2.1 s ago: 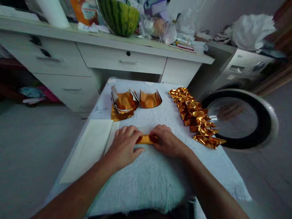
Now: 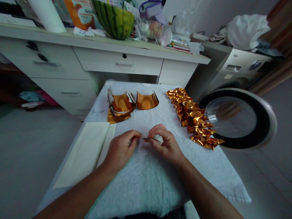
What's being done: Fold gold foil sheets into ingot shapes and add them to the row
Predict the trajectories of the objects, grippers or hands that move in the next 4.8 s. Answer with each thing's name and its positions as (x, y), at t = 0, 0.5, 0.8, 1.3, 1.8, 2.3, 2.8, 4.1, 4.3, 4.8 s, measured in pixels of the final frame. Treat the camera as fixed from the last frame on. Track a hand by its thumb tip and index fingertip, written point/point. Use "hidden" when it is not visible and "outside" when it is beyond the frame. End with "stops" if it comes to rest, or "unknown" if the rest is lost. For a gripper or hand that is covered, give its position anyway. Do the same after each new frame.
left hand: (137, 138)/(141, 138) (136, 139)/(141, 137) (137, 144)/(139, 144) (139, 146)/(141, 148) (139, 142)/(139, 145) (139, 141)/(137, 144) (139, 141)/(137, 144) (137, 142)/(139, 143) (137, 142)/(139, 143) (133, 144)/(139, 144)
right hand: (150, 139)/(150, 141) (151, 142)/(148, 142) (146, 146)/(144, 147) (145, 148)/(144, 148) (145, 144)/(147, 146) (146, 141)/(148, 145) (147, 141)/(148, 145) (144, 142)/(146, 132) (146, 143)/(146, 129) (152, 144)/(149, 125)

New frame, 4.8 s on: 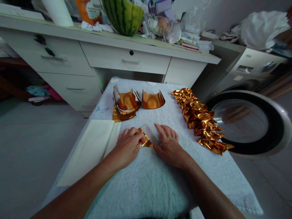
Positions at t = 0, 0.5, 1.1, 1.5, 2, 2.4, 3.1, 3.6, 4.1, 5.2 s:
left hand: (138, 144)/(144, 144) (137, 143)/(143, 143) (138, 133)/(140, 121) (140, 138)/(141, 125) (143, 142)/(148, 129) (145, 138)/(144, 126) (141, 142)/(147, 133) (145, 142)/(150, 140) (145, 155)/(153, 146) (142, 150)/(144, 148)
right hand: (157, 145)/(155, 126) (149, 142)/(152, 129) (148, 145)/(150, 129) (149, 146)/(151, 137) (154, 144)/(152, 135) (154, 133)/(159, 122) (154, 134)/(155, 133) (154, 134)/(155, 131) (156, 135)/(154, 135) (150, 146)/(147, 148)

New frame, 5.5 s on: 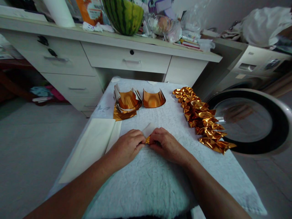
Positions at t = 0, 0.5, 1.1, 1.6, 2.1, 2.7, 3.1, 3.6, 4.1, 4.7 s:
left hand: (144, 144)/(143, 147) (143, 144)/(144, 147) (142, 142)/(142, 146) (141, 141)/(141, 145) (141, 141)/(141, 145) (141, 140)/(141, 145) (139, 141)/(141, 142) (141, 141)/(143, 142) (139, 142)/(143, 141) (138, 142)/(143, 140)
right hand: (152, 145)/(151, 147) (150, 145)/(149, 147) (150, 141)/(150, 146) (151, 141)/(151, 145) (151, 140)/(152, 145) (151, 140)/(151, 144) (151, 140)/(149, 141) (150, 140)/(147, 142) (148, 141)/(147, 142) (152, 143)/(146, 133)

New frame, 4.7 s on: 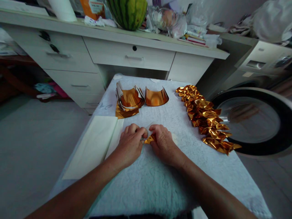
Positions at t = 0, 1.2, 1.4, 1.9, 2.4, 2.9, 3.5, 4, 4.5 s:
gold foil sheet with white backing: (148, 138) (152, 135) (152, 135) (152, 135) (154, 135) (154, 132) (151, 128) (150, 126) (148, 132)
left hand: (140, 141)/(145, 138) (146, 140)/(148, 138) (146, 140)/(147, 130) (147, 140)/(148, 131) (146, 141)/(151, 129) (148, 134)/(144, 119) (144, 128)/(139, 124) (149, 132)/(147, 119) (143, 130)/(148, 121)
right hand: (154, 141)/(149, 131) (158, 131)/(158, 125) (159, 132)/(158, 127) (159, 133)/(159, 127) (161, 134)/(159, 121) (158, 132)/(164, 130) (155, 136)/(155, 134) (151, 136)/(155, 129) (163, 141)/(152, 131)

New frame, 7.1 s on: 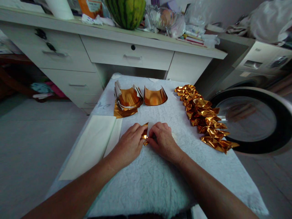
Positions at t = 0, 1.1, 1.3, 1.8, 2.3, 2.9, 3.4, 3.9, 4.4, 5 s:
left hand: (142, 138)/(150, 130) (144, 136)/(149, 134) (144, 137)/(149, 134) (144, 138)/(150, 135) (144, 137)/(149, 135) (144, 138)/(149, 134) (143, 138)/(149, 133) (144, 138)/(150, 131) (144, 139)/(145, 128) (144, 143)/(142, 136)
right hand: (149, 138)/(150, 138) (145, 143)/(148, 139) (145, 143)/(148, 139) (150, 139)/(150, 137) (151, 138)/(150, 136) (150, 139)/(154, 133) (154, 138)/(154, 132) (153, 129)/(147, 120) (151, 128)/(148, 128) (152, 132)/(149, 128)

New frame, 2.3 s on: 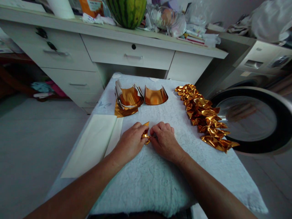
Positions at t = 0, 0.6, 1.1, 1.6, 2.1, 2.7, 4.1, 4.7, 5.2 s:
left hand: (144, 137)/(150, 134) (144, 137)/(150, 133) (144, 137)/(150, 133) (145, 137)/(150, 130) (145, 138)/(146, 127) (145, 142)/(143, 135) (141, 131)/(146, 132) (142, 134)/(149, 134) (142, 136)/(151, 134)
right hand: (152, 137)/(151, 136) (151, 138)/(155, 132) (154, 137)/(155, 132) (154, 128)/(148, 119) (152, 128)/(149, 128) (153, 131)/(150, 128) (157, 136)/(153, 136) (158, 137)/(154, 138) (156, 148)/(152, 142)

